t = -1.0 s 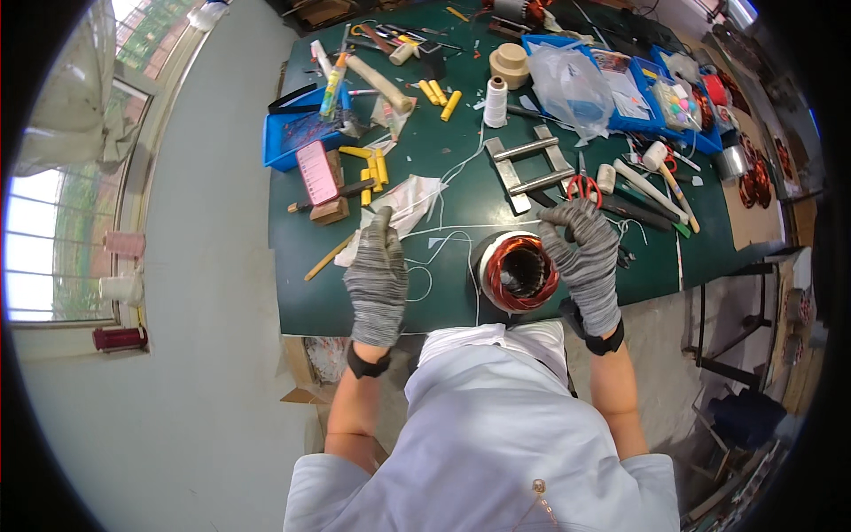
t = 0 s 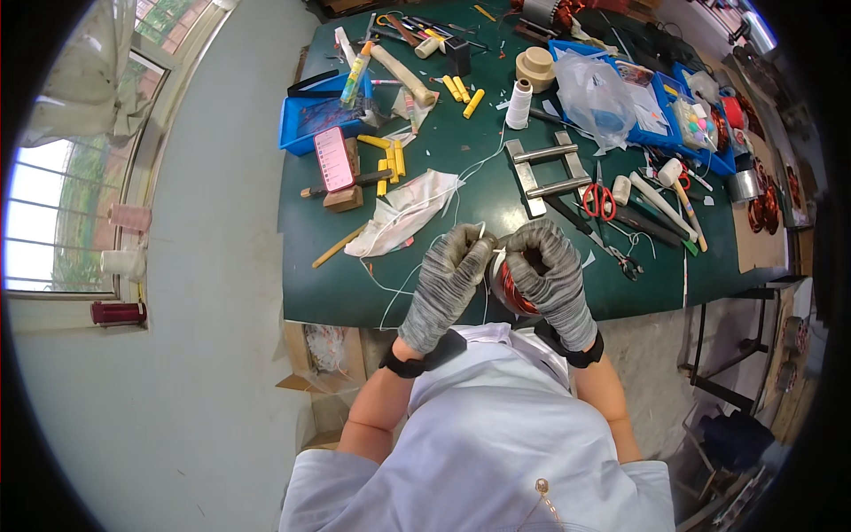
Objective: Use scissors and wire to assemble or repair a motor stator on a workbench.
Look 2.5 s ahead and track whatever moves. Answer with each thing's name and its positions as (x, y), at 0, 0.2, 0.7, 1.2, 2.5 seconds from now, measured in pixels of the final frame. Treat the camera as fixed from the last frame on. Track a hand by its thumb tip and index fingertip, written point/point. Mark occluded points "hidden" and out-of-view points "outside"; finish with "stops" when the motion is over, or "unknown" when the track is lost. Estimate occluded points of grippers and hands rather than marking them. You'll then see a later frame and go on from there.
white binding string: (484, 237) (491, 252) (501, 266) (521, 261) (448, 261)
left hand: (484, 243)/(490, 242) (492, 263)/(493, 258) (497, 273)/(500, 266) (516, 278)/(517, 259) (389, 261)/(378, 272)
right hand: (512, 258)/(511, 242) (507, 277)/(503, 263) (518, 268)/(513, 258) (539, 266)/(525, 267) (668, 211)/(676, 201)

